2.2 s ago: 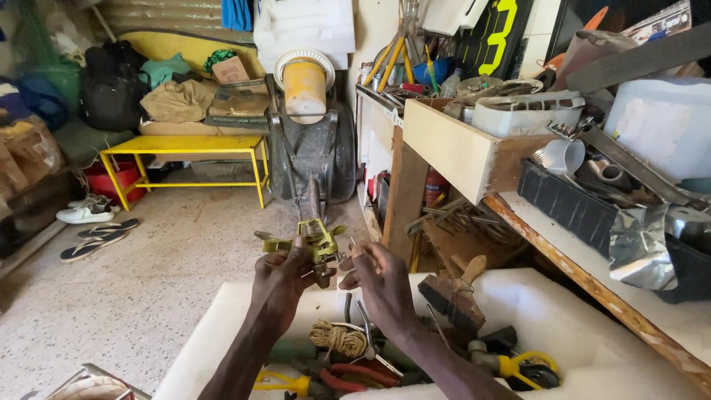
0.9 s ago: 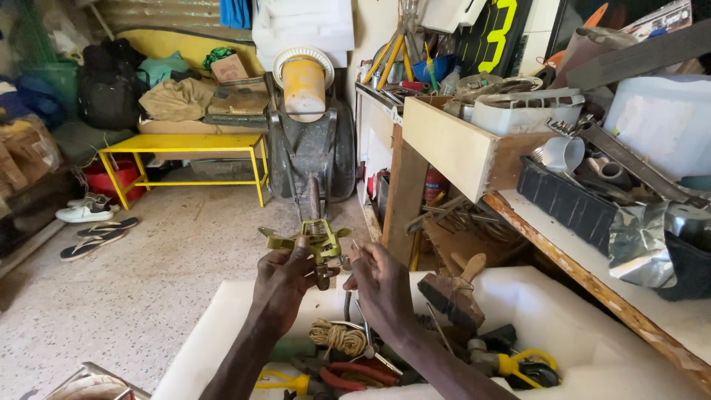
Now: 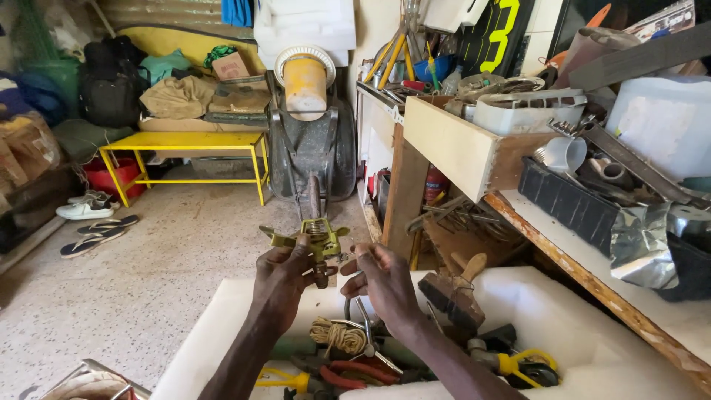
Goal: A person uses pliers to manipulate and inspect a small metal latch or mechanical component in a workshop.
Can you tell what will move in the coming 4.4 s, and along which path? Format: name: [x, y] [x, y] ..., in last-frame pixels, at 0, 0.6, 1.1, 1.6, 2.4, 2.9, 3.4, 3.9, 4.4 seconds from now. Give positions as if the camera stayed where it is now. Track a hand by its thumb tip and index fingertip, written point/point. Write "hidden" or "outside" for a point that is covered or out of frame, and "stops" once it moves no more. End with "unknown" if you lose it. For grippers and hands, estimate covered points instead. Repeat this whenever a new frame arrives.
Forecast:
left hand: [307, 237]/[320, 251] [304, 237]/[309, 260] [307, 243]/[314, 258] [306, 238]/[314, 262] [309, 246]/[319, 257] [305, 238]/[318, 260] stops
right hand: [360, 250]/[348, 250] [357, 253]/[347, 258] [360, 254]/[347, 248] [353, 261]/[345, 266] [359, 249]/[347, 265] [356, 255]/[346, 258] [359, 256]/[346, 261] [358, 258]/[348, 258] [359, 257]/[345, 265]

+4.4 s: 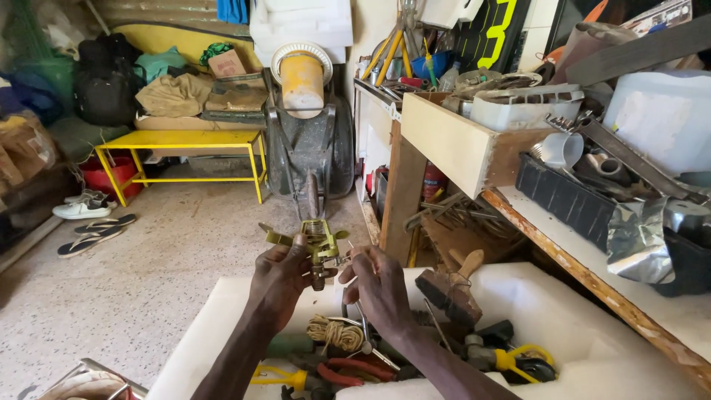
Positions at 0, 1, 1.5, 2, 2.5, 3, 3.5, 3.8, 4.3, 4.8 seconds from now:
brass impact sprinkler head: [314, 244] [315, 241] [323, 252] [326, 261] [327, 257] [333, 247] [311, 244] [297, 243] [272, 242] [262, 238]
red-handled pliers: [337, 368] [337, 368] [337, 368] [337, 368] [337, 368] [337, 368] [336, 366] [334, 364] [333, 346] [328, 297]
left hand: [305, 238]/[313, 262] [301, 235]/[315, 256] [315, 252]/[314, 269] [311, 242]/[331, 271] [313, 235]/[329, 270] [331, 256]/[329, 274] [308, 252]/[312, 249] [289, 240]/[299, 244] [266, 237]/[275, 238] [254, 233]/[267, 230]
right hand: [356, 254]/[342, 262] [353, 258]/[344, 261] [362, 242]/[353, 243] [348, 259]/[345, 260] [353, 254]/[348, 265] [360, 248]/[351, 249] [336, 387]/[363, 364] [343, 381]/[360, 368] [349, 334]/[374, 341] [367, 290]/[343, 297]

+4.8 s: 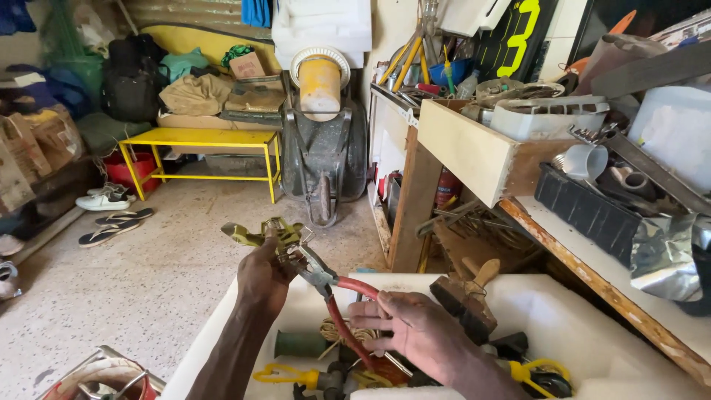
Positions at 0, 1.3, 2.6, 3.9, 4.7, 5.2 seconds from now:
brass impact sprinkler head: [280, 238] [286, 238] [301, 239] [322, 265] [334, 255] [346, 252]
red-handled pliers: [344, 299] [340, 317] [354, 309] [372, 322] [381, 316] [388, 311]
left hand: [273, 233]/[285, 230] [275, 218]/[299, 225] [307, 234]/[322, 234] [317, 246]/[333, 234] [294, 224]/[309, 227] [339, 243]/[337, 243]
right hand: [382, 295]/[357, 300] [363, 337]/[333, 336] [373, 322]/[345, 301] [395, 336]/[385, 358] [394, 335]/[385, 355] [394, 329]/[389, 348]

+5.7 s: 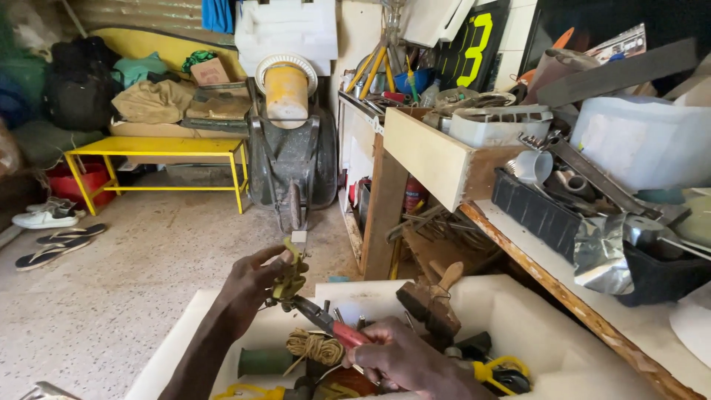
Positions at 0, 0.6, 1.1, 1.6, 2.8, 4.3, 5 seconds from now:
brass impact sprinkler head: [289, 278] [281, 282] [291, 272] [286, 283] [255, 313] [270, 286] [276, 282]
red-handled pliers: [342, 332] [334, 331] [342, 319] [340, 328] [324, 354] [338, 325] [337, 319]
left hand: [291, 257]/[303, 250] [263, 245]/[258, 237] [262, 248]/[260, 246] [260, 247]/[259, 244] [284, 279]/[291, 261] [262, 238]/[263, 238] [258, 239]/[265, 250]
right hand: [352, 359]/[350, 369] [338, 357]/[356, 372] [342, 344]/[351, 358] [344, 355]/[364, 369] [336, 373]/[372, 379] [339, 353]/[364, 356] [346, 349]/[374, 352]

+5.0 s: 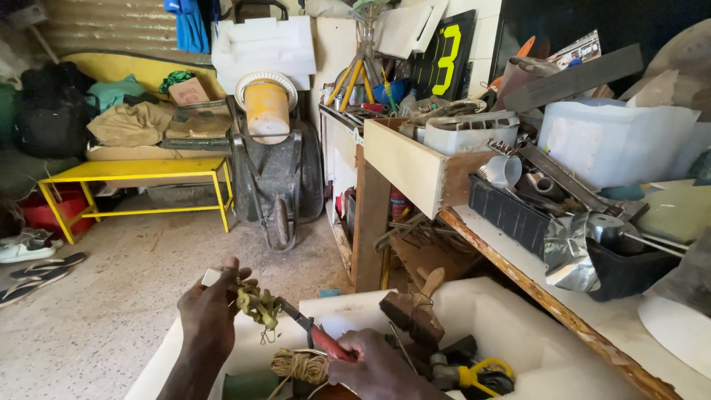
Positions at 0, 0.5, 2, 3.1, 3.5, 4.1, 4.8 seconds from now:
brass impact sprinkler head: [256, 303] [272, 288] [304, 245] [318, 251] [280, 279] [276, 280] [274, 286]
red-handled pliers: [319, 336] [328, 329] [344, 308] [354, 301] [333, 322] [328, 333] [330, 336]
left hand: [235, 260]/[243, 271] [238, 261]/[243, 281] [283, 280]/[264, 244] [314, 297]/[315, 294] [272, 317]/[291, 259] [267, 308]/[287, 269] [274, 302]/[290, 274]
right hand: [330, 366]/[357, 367] [328, 354]/[357, 364] [338, 331]/[361, 350] [349, 324]/[372, 344] [333, 346]/[337, 358] [330, 353]/[340, 368] [335, 356]/[326, 365]

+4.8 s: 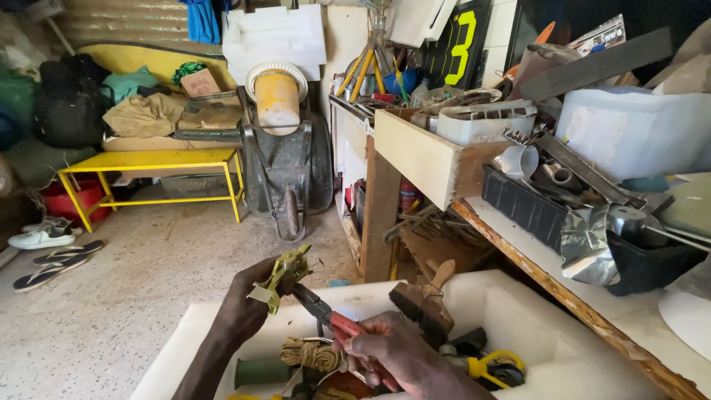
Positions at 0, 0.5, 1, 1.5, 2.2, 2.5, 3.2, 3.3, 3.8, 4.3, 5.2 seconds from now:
brass impact sprinkler head: [284, 274] [276, 277] [257, 303] [299, 256] [309, 241] [314, 239] [279, 272] [274, 279] [264, 290] [296, 253] [304, 251]
red-handled pliers: [340, 326] [335, 331] [325, 346] [344, 320] [353, 313] [353, 309] [328, 334] [324, 337] [326, 339] [343, 315] [343, 315]
left hand: [284, 290]/[301, 263] [261, 274]/[278, 258] [268, 260]/[282, 274] [279, 256]/[282, 262] [321, 280]/[320, 264] [312, 274]/[307, 259] [258, 266]/[265, 256] [260, 266]/[271, 257] [265, 266]/[277, 259] [263, 262]/[267, 255] [273, 261]/[275, 254]
right hand: [345, 345]/[336, 354] [348, 355]/[336, 365] [342, 369]/[332, 376] [351, 338]/[339, 351] [354, 334]/[351, 345] [354, 330]/[345, 341] [340, 363]/[351, 375] [340, 366]/[332, 373] [342, 365]/[329, 371] [351, 339]/[340, 346] [349, 338]/[340, 346]

